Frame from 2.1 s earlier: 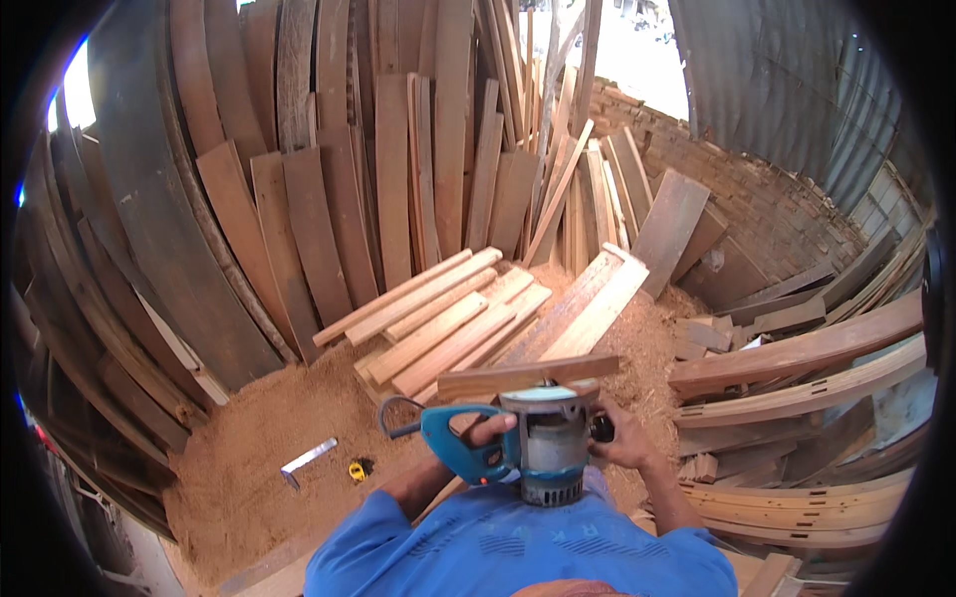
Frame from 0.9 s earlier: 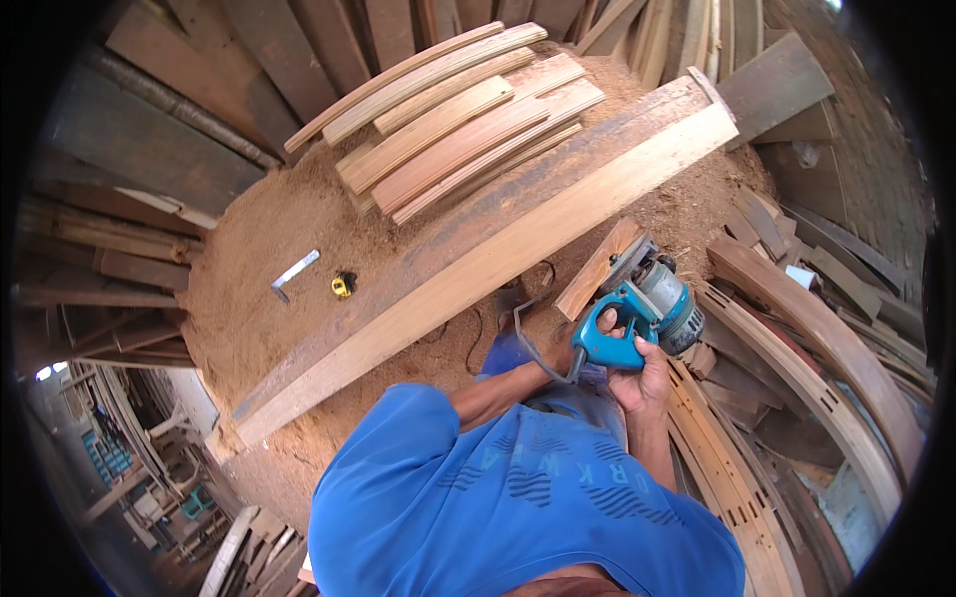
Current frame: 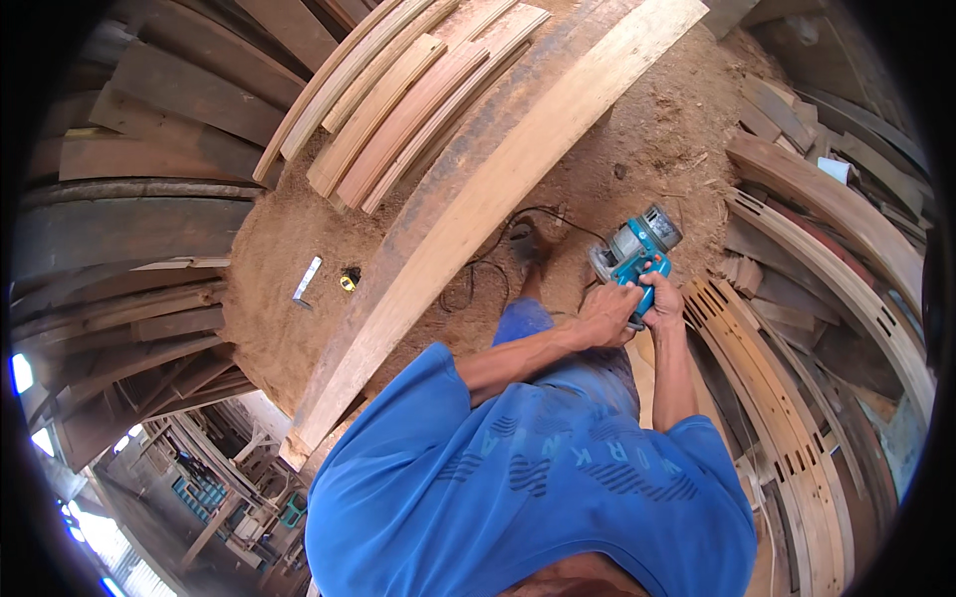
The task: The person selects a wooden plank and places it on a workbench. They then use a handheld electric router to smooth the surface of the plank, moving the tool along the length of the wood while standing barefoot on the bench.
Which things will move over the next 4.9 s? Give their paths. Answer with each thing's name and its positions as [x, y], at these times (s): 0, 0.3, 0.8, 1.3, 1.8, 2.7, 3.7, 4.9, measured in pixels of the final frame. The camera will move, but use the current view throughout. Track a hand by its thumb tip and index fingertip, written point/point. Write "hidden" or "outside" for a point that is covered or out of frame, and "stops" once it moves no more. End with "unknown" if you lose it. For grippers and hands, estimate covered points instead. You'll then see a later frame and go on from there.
teal electric router with wooden guide fence and cord: [633, 260] [626, 259] [741, 178] [761, 148] [699, 168] [680, 186] [687, 149] [676, 173]
left hand: [632, 325]/[634, 299] [624, 336]/[627, 316] [592, 216]/[588, 187] [560, 108]/[529, 84] [561, 104]/[539, 81] [662, 220]/[673, 218] [567, 105]/[547, 85] [620, 171]/[640, 163]
right hand: [642, 276]/[651, 257] [635, 262]/[637, 255] [733, 223]/[744, 206] [749, 192]/[756, 181] [698, 202]/[701, 187] [671, 216]/[679, 203] [682, 175]/[691, 168] [670, 209]/[680, 192]

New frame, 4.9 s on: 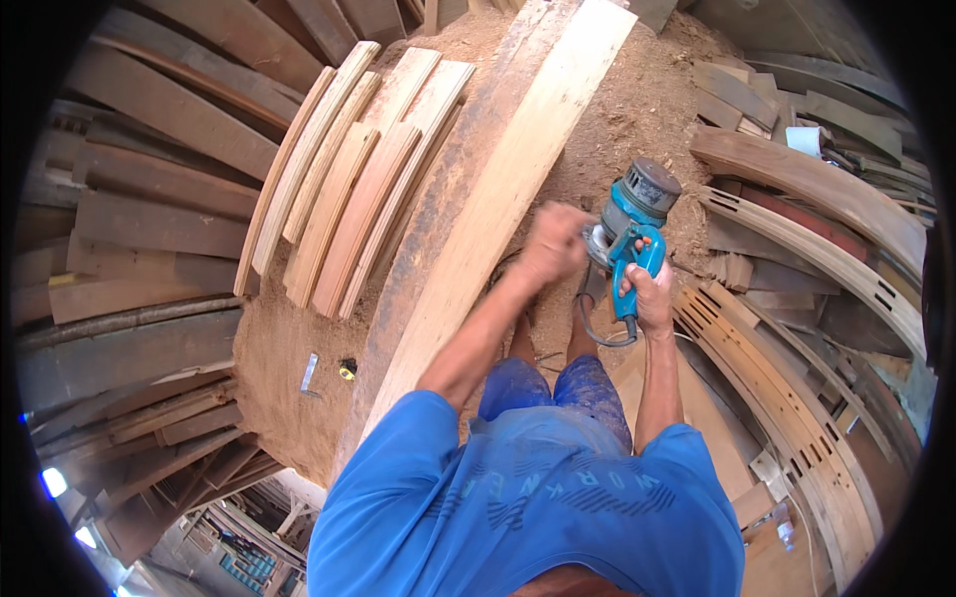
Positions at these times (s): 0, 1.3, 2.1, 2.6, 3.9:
teal electric router with wooden guide fence and cord: [632, 224] [622, 240] [581, 256] [591, 252] [592, 296]
left hand: [573, 237]/[592, 225] [580, 256]/[579, 237] [587, 283]/[596, 293] [612, 293]/[606, 289] [615, 313]/[635, 294]
right hand: [631, 267]/[639, 240] [620, 274]/[626, 253] [585, 303]/[586, 277] [593, 291]/[594, 270] [616, 349]/[617, 318]

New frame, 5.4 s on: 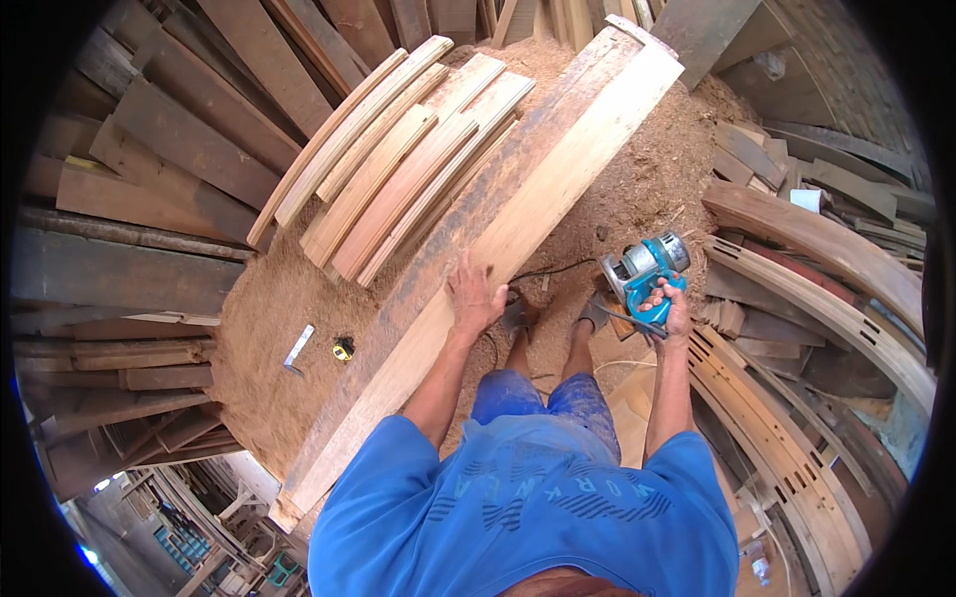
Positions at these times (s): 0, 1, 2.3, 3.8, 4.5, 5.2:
teal electric router with wooden guide fence and cord: [647, 272] [631, 276] [637, 270] [508, 227] [523, 239] [541, 257]
left hand: [503, 289]/[487, 265] [505, 291]/[488, 266] [505, 287]/[488, 263] [498, 331]/[507, 293] [507, 328]/[503, 289] [514, 354]/[512, 319]
right hand: [665, 285]/[669, 275] [635, 277]/[641, 272] [649, 275]/[654, 273] [573, 296]/[552, 257] [566, 285]/[557, 277] [572, 295]/[569, 298]

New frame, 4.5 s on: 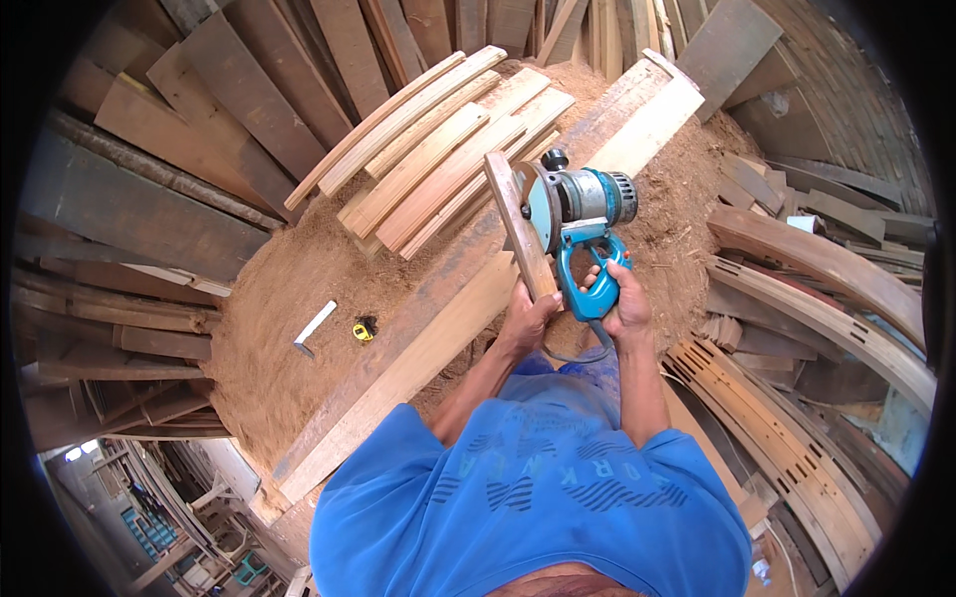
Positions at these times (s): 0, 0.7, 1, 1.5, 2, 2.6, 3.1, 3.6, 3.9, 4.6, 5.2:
teal electric router with wooden guide fence and cord: [575, 219] [587, 239] [589, 242] [575, 232] [526, 192] [699, 260] [658, 336] [629, 317] [620, 309] [617, 302] [612, 305]
left hand: [558, 294]/[551, 265] [561, 320]/[556, 293] [560, 323]/[558, 296] [540, 311]/[543, 279] [492, 268]/[507, 254] [567, 324]/[569, 297] [532, 306]/[522, 280] [511, 308]/[501, 273] [513, 304]/[499, 269] unknown
right hand: [609, 262]/[600, 256] [609, 276]/[605, 279] [611, 279]/[604, 285] [603, 276]/[593, 273] [557, 214]/[550, 200] [697, 263]/[698, 263] [661, 335]/[663, 336] [624, 339]/[632, 341] [622, 331]/[632, 328] [615, 328]/[626, 320] [603, 327]/[614, 320]

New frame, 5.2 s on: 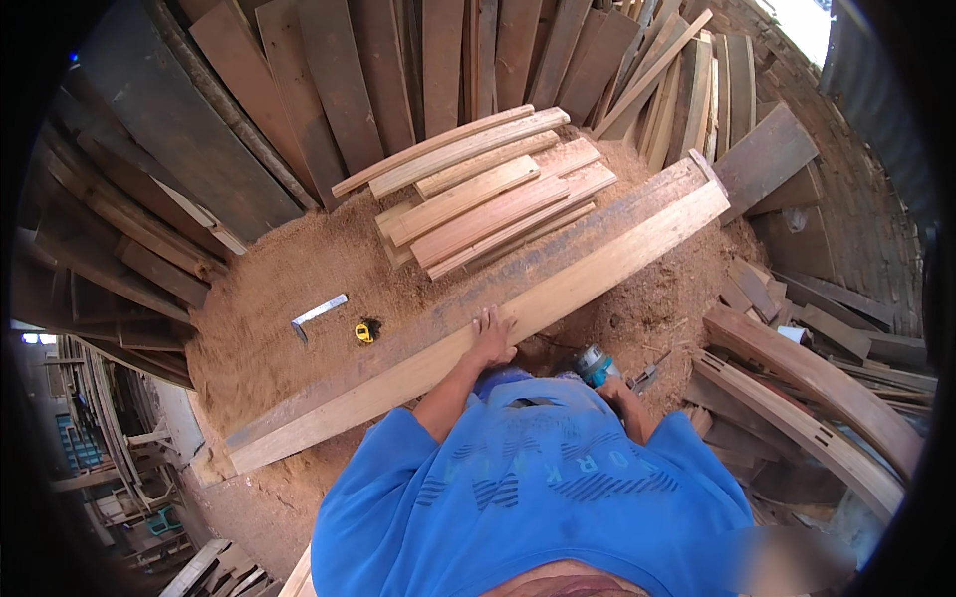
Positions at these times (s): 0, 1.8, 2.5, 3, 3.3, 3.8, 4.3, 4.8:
teal electric router with wooden guide fence and cord: [599, 372] [633, 350] [641, 326] [638, 322] [637, 322] [643, 328] [631, 329] [661, 348]
left hand: [514, 353]/[512, 318] [561, 351]/[564, 330] [634, 346]/[639, 351] [632, 345]/[636, 350] [629, 348]/[642, 350] [641, 327]/[645, 353] [637, 335]/[630, 349] [513, 321]/[510, 320]
right hand: [587, 390]/[597, 385] [634, 357]/[636, 352] [641, 348]/[645, 334] [636, 346]/[641, 331] [636, 345]/[639, 332] [637, 350]/[640, 335] [631, 349]/[632, 337] [660, 349]/[661, 347]

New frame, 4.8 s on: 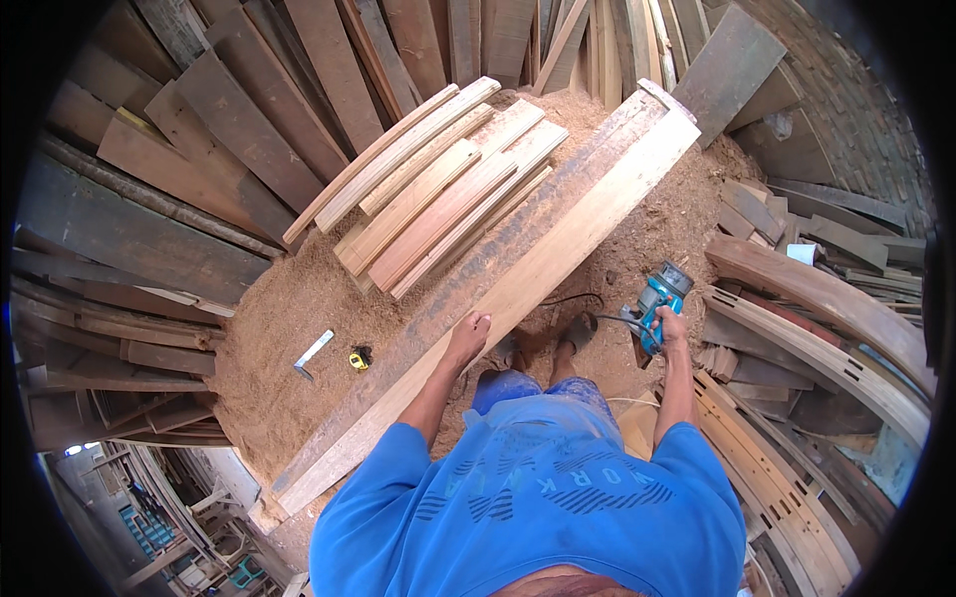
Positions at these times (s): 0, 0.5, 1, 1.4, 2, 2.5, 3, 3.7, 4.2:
teal electric router with wooden guide fence and cord: [657, 304] [658, 315] [663, 308] [658, 305] [675, 302] [651, 269] [635, 266] [602, 280] [571, 307]
left hand: [489, 318]/[489, 316] [496, 341]/[481, 318] [601, 330]/[607, 296] [583, 368]/[581, 357] [541, 426]/[535, 419] [588, 422]/[584, 417] [618, 404]/[613, 396] [590, 419]/[582, 413] [545, 460]/[540, 453]
right hand: [656, 307]/[658, 304] [667, 313]/[673, 305] [671, 309]/[678, 300] [667, 302]/[671, 298] [686, 295]/[689, 292] [668, 256]/[669, 255] [641, 244]/[644, 253] [602, 258]/[605, 266] [575, 287]/[578, 294]

